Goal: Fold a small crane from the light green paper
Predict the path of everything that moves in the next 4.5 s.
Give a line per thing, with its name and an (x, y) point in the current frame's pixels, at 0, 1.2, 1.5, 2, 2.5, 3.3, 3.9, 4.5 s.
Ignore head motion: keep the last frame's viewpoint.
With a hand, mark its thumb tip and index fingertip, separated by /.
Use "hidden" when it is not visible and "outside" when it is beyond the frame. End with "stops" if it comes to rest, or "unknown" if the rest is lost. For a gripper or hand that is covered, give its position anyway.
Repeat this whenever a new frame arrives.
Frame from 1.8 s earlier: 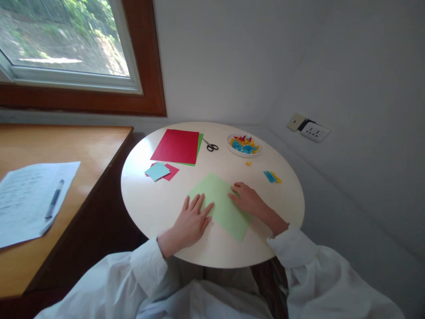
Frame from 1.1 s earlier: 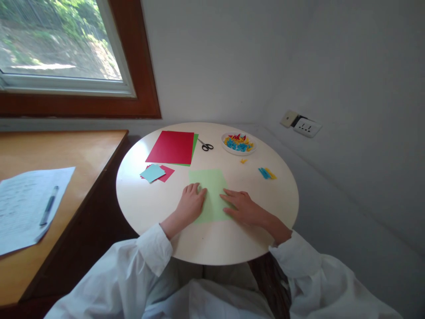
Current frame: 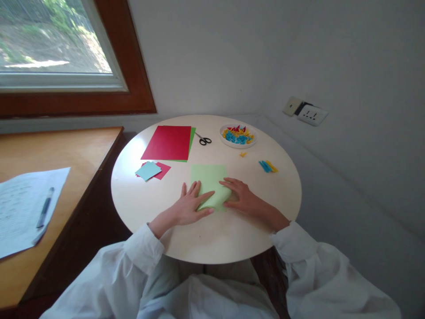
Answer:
light green paper sheet: (210, 186) (212, 191) (196, 184) (196, 183) (211, 182) (212, 185) (212, 202) (211, 202)
left hand: (213, 210)/(214, 192) (201, 190)/(206, 189) (178, 182)/(186, 182) (171, 172)/(179, 170) (197, 171)/(202, 178) (194, 191)/(195, 189) (194, 193)/(196, 187) (194, 194)/(198, 183)
right hand: (223, 204)/(219, 183) (226, 193)/(229, 170) (222, 202)/(217, 190) (221, 214)/(218, 211) (203, 162)/(204, 152) (211, 156)/(217, 157) (225, 173)/(228, 176) (224, 168)/(231, 171)

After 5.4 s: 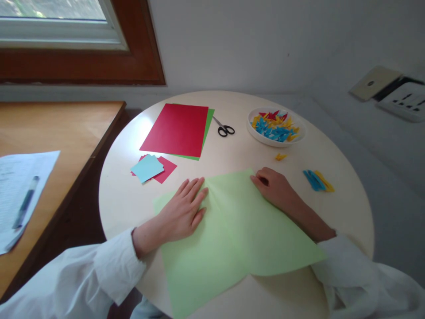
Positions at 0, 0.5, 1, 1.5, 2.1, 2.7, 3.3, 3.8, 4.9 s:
light green paper sheet: (227, 223) (228, 224) (227, 224) (226, 224) (226, 222) (225, 221) (225, 221) (224, 219) (220, 210)
right hand: (253, 177)/(260, 185) (254, 178)/(261, 186) (256, 179)/(263, 187) (259, 180)/(264, 189) (262, 186)/(267, 193) (267, 186)/(271, 194) (267, 190)/(272, 199) (272, 194)/(277, 204) (271, 189)/(273, 198)

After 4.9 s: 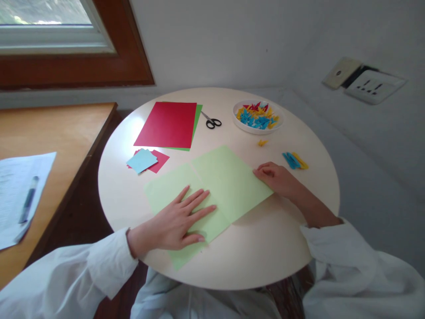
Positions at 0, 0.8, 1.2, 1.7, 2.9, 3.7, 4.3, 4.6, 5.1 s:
light green paper sheet: (211, 192) (212, 191) (212, 191) (217, 188) (231, 185) (237, 178) stops
light green paper half-sheet: hidden hidden hidden hidden (184, 200) (184, 201) (193, 230) (183, 221) (167, 107)
left hand: (205, 240)/(216, 208) (205, 243)/(217, 210) (203, 239)/(221, 218) unknown
right hand: (254, 171)/(257, 179) (255, 172)/(260, 182) (259, 177)/(264, 187) (261, 180)/(265, 190) (264, 185)/(267, 193) (268, 182)/(271, 188) (267, 181)/(269, 187) stops

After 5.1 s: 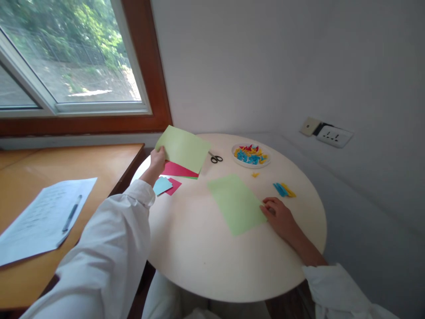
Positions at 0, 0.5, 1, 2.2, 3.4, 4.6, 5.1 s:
light green paper sheet: (236, 203) (236, 203) (236, 203) (236, 203) (231, 217) (228, 215) (226, 209)
light green paper half-sheet: (184, 148) (180, 156) stops
large red paper sheet: (178, 169) (178, 169) (178, 169) (182, 159) stops
left hand: (164, 145)/(166, 146) (168, 152)/(167, 152) (173, 158)/(169, 150) (188, 169)/(188, 173) (212, 235)/(214, 206) (201, 226)/(212, 216) (202, 221)/(210, 215)
right hand: (262, 206)/(263, 212) (262, 206)/(264, 214) (262, 207)/(265, 215) (262, 208)/(265, 215) (253, 211)/(249, 203) (249, 241)/(242, 219) (254, 229)/(246, 227)

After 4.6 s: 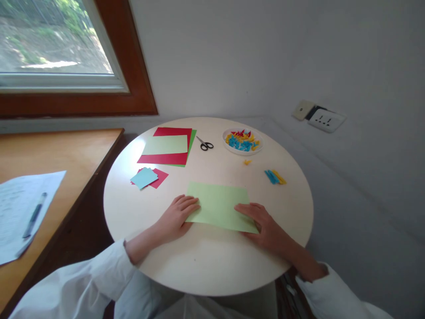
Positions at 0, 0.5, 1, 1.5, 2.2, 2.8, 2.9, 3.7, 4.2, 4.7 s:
left hand: (191, 219)/(203, 208) (192, 215)/(200, 208) (188, 208)/(188, 192) (185, 209)/(197, 205) (217, 235)/(224, 214) stops
right hand: (241, 231)/(234, 210) (246, 219)/(238, 217) (240, 200)/(242, 206) (237, 197)/(239, 201) (237, 196)/(240, 201) (237, 195)/(241, 200) (238, 196)/(241, 200) (237, 196)/(241, 200) (237, 196)/(241, 199) (243, 196)/(243, 200)

